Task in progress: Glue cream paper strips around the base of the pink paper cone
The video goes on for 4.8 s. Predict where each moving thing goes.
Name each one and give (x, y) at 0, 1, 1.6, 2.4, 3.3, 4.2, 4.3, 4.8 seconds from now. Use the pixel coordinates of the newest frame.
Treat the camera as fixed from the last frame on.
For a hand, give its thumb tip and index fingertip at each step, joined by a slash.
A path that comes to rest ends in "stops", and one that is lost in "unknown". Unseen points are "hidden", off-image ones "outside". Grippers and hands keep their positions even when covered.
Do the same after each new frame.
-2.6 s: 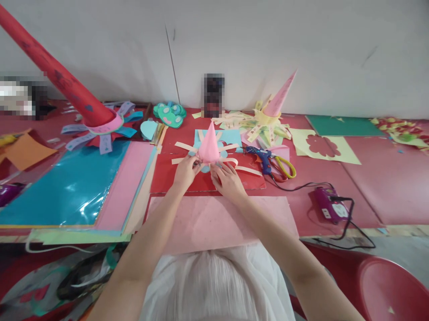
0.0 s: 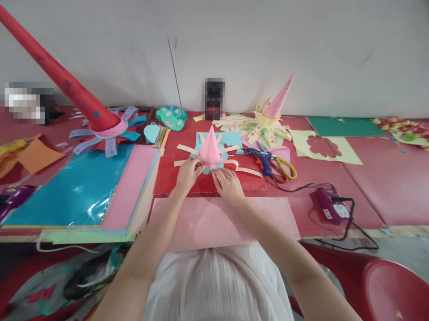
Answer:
left hand: (200, 167)/(203, 165) (199, 167)/(203, 165) (198, 156)/(198, 152) (207, 117)/(206, 119) (210, 131)/(212, 129) (195, 155)/(197, 157) (195, 154)/(199, 158) (203, 159)/(205, 168)
right hand: (215, 175)/(211, 173) (206, 180)/(208, 172) (234, 165)/(230, 162) (272, 153)/(267, 152) (259, 153)/(255, 154) (225, 175)/(224, 172) (225, 175)/(224, 169) (232, 173)/(226, 174)

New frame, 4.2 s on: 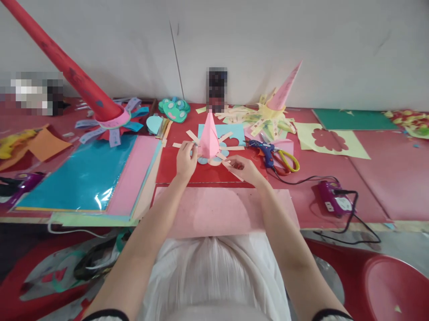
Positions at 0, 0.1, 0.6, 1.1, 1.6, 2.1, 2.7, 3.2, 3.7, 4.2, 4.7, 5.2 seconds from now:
blue hot glue gun: (265, 151) (265, 151) (265, 151) (265, 151) (265, 151) (265, 151) (263, 149) (267, 142) (241, 150) stops
left hand: (196, 145)/(199, 148) (196, 145)/(201, 149) (205, 150)/(206, 159) (206, 153)/(208, 156) (205, 154)/(207, 155) (217, 172)/(214, 173) (209, 160)/(208, 160) (211, 164)/(208, 159) (210, 164)/(208, 157) (211, 163)/(210, 158) (212, 163)/(210, 159) (210, 164)/(210, 163)
right hand: (226, 166)/(225, 163) (226, 166)/(225, 160) (233, 163)/(227, 165) (233, 160)/(230, 160) (246, 149)/(245, 149) (273, 146)/(271, 144) (266, 150)/(267, 154) (272, 146)/(270, 151) (239, 155)/(248, 150) (234, 161)/(244, 151) stops

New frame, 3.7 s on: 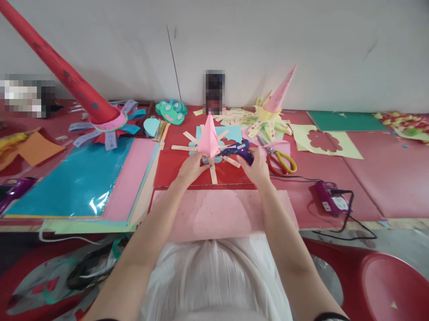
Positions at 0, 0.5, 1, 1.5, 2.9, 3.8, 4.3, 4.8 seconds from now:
blue hot glue gun: (241, 152) (237, 152) (237, 152) (237, 152) (234, 154) (241, 150) (273, 146) (267, 150)
left hand: (209, 166)/(207, 159) (209, 165)/(208, 160) (210, 165)/(208, 161) (209, 166)/(209, 165) (209, 167)/(208, 168) (207, 167)/(208, 167) (208, 166)/(207, 166) (204, 157)/(205, 154)
right hand: (238, 157)/(246, 151) (233, 162)/(242, 152) (234, 163)/(242, 152) (236, 162)/(242, 153) (237, 162)/(237, 154) (239, 158)/(245, 149) (269, 149)/(271, 154) (277, 150)/(277, 151)

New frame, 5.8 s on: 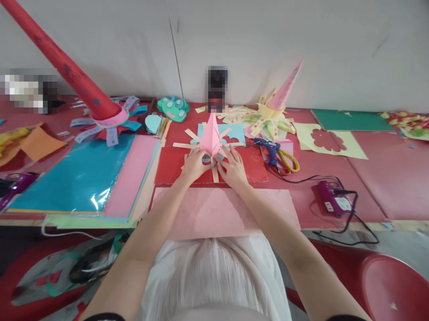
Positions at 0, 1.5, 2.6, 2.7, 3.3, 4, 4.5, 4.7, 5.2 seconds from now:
left hand: (212, 162)/(208, 158) (213, 167)/(210, 161) (211, 167)/(211, 161) (212, 166)/(210, 161) (218, 173)/(215, 173) (211, 163)/(211, 160) stops
right hand: (219, 163)/(214, 159) (218, 163)/(213, 158) (216, 165)/(212, 163) (217, 164)/(212, 161) (240, 154)/(232, 147) (221, 167)/(213, 164) stops

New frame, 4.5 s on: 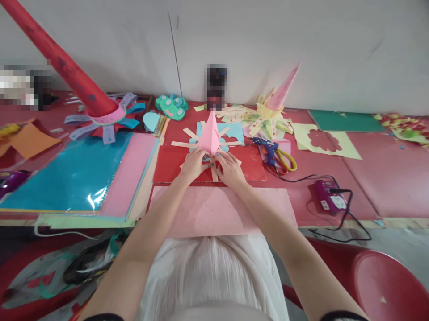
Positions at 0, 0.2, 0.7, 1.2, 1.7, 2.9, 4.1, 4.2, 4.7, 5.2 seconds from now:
left hand: (209, 162)/(209, 158) (209, 162)/(209, 157) (210, 162)/(210, 157) (210, 161)/(209, 158) (211, 164)/(209, 157) (211, 165)/(209, 157) (207, 161)/(209, 158) (208, 160)/(209, 157) (204, 159)/(209, 157) (204, 155)/(206, 154)
right hand: (217, 164)/(212, 160) (218, 164)/(212, 161) (217, 164)/(212, 161) (219, 164)/(211, 160) (220, 166)/(210, 163) (221, 166)/(209, 162) (227, 164)/(217, 166) (227, 164)/(217, 165) (229, 166)/(217, 167) (230, 163)/(219, 163)

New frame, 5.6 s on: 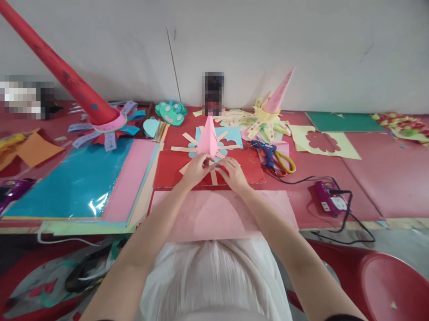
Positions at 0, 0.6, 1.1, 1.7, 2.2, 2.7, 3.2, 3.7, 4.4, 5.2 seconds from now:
pink paper cone with cream strips and blue base: (208, 141) (208, 141) (208, 141) (209, 141) (201, 130) (206, 131) (209, 138) stops
left hand: (216, 162)/(213, 162) (215, 163)/(216, 165) (213, 167)/(210, 163) (206, 117)/(205, 114) (198, 98)/(195, 101) (208, 90)/(206, 92) (211, 134)/(205, 120) (211, 153)/(201, 140) (209, 153)/(202, 141) (209, 155)/(200, 146)
right hand: (216, 168)/(214, 165) (223, 163)/(224, 168) (252, 149)/(251, 152) (250, 150)/(242, 154) (253, 148)/(245, 153) (256, 146)/(248, 153) (254, 147)/(246, 152) (248, 149)/(241, 153) stops

